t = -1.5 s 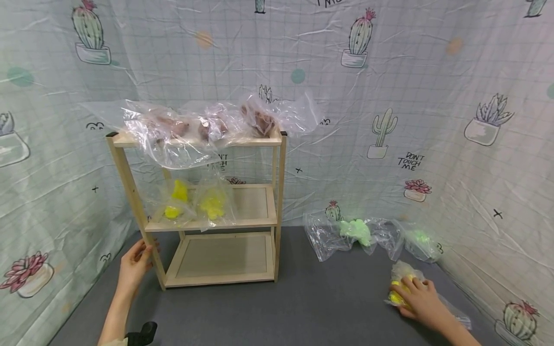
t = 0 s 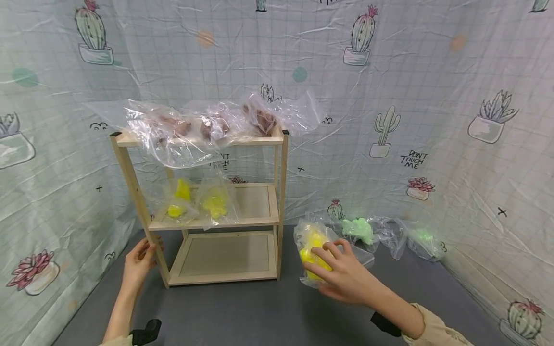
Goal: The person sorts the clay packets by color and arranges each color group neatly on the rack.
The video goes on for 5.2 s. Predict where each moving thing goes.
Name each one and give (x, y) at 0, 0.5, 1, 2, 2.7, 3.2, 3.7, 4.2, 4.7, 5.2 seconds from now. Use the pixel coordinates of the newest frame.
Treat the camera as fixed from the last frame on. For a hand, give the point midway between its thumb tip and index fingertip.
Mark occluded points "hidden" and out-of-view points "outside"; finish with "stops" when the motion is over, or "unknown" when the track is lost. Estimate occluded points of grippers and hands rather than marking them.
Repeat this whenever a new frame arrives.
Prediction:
yellow clay in clear bag: (317, 255) (264, 238) (224, 203) (246, 189) (244, 198) (247, 198) stops
right hand: (309, 276) (256, 258) (215, 224) (244, 201) (241, 203) (236, 210) (242, 219) (274, 239) (317, 241) (350, 230)

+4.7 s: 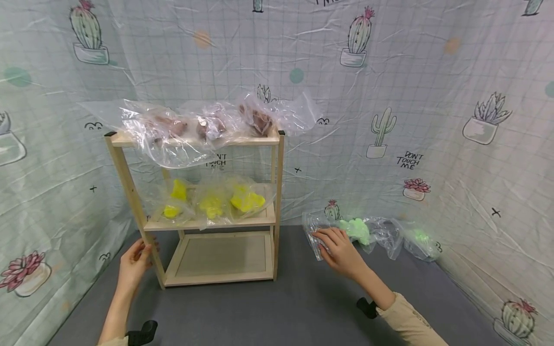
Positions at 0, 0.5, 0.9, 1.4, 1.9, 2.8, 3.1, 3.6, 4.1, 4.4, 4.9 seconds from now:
green clay in clear bag: (348, 229) (348, 229) (348, 229) (347, 229) (347, 231) (346, 242) (344, 245) (341, 247) (339, 251) (339, 253) (334, 256)
right hand: (313, 241) (347, 230) (351, 226) (348, 227) (346, 234) (343, 243) (341, 246) (339, 249) (336, 254) (334, 257) (329, 261)

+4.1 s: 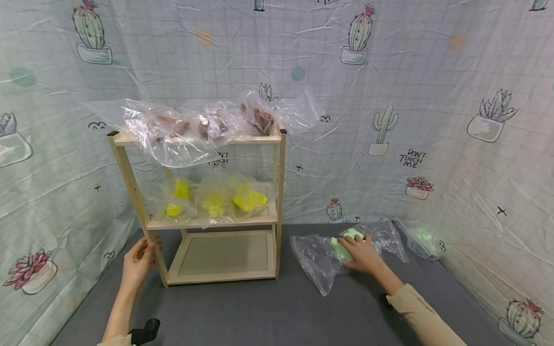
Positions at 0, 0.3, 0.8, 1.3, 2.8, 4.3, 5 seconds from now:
green clay in clear bag: (341, 250) (341, 252) (336, 255) (307, 261) (242, 257) (222, 253) (205, 252)
right hand: (338, 253) (336, 256) (331, 260) (301, 263) (239, 250) (214, 275) (196, 275)

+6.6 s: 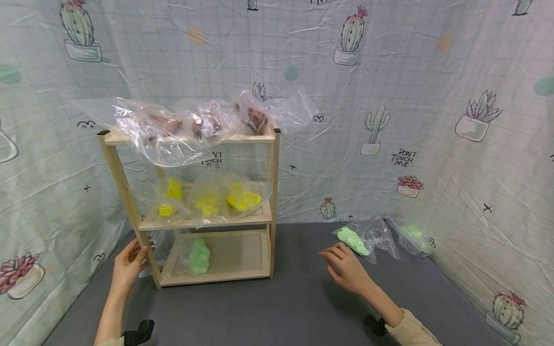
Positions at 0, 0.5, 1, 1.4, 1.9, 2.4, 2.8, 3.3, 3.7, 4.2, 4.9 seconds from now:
green clay in clear bag: (353, 240) (353, 240) (353, 240) (353, 241) (353, 240) (351, 240) (349, 244) (346, 246) (344, 249) (339, 252) (324, 262)
right hand: (320, 258) (352, 247) (364, 242) (363, 238) (360, 240) (353, 242) (353, 247) (349, 250) (347, 253) (343, 256) (330, 269)

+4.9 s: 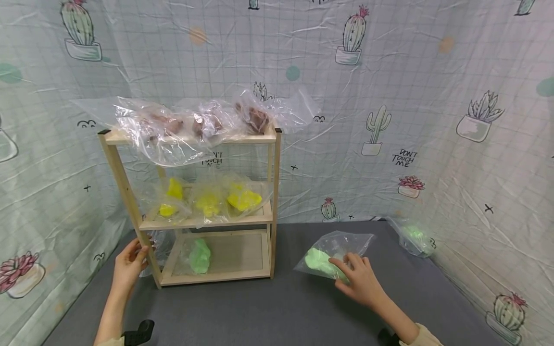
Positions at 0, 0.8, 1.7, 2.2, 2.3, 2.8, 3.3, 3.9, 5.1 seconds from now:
green clay in clear bag: (325, 262) (283, 278) (222, 268) (221, 246) (220, 245) (225, 242) (225, 249) (223, 251) (220, 251)
right hand: (330, 269) (293, 289) (228, 277) (224, 252) (224, 248) (226, 244) (223, 255) (214, 271) (233, 280)

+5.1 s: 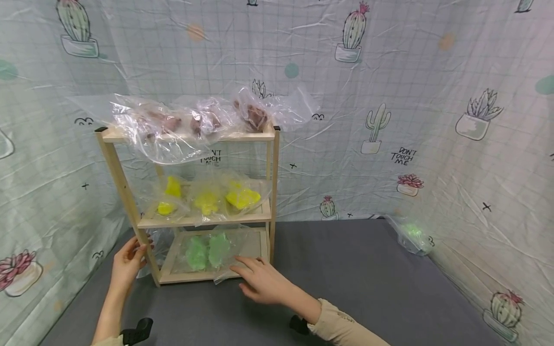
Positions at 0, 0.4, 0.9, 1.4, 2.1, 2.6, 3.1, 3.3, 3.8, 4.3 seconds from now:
green clay in clear bag: (413, 232) (413, 232) (413, 232) (413, 232) (412, 232) (408, 232) (406, 237) (404, 238) (398, 239) (391, 245)
right hand: (232, 278) (278, 272) (356, 251) (399, 242) (418, 237) (403, 246) (396, 252) (394, 252) (391, 250) (388, 256)

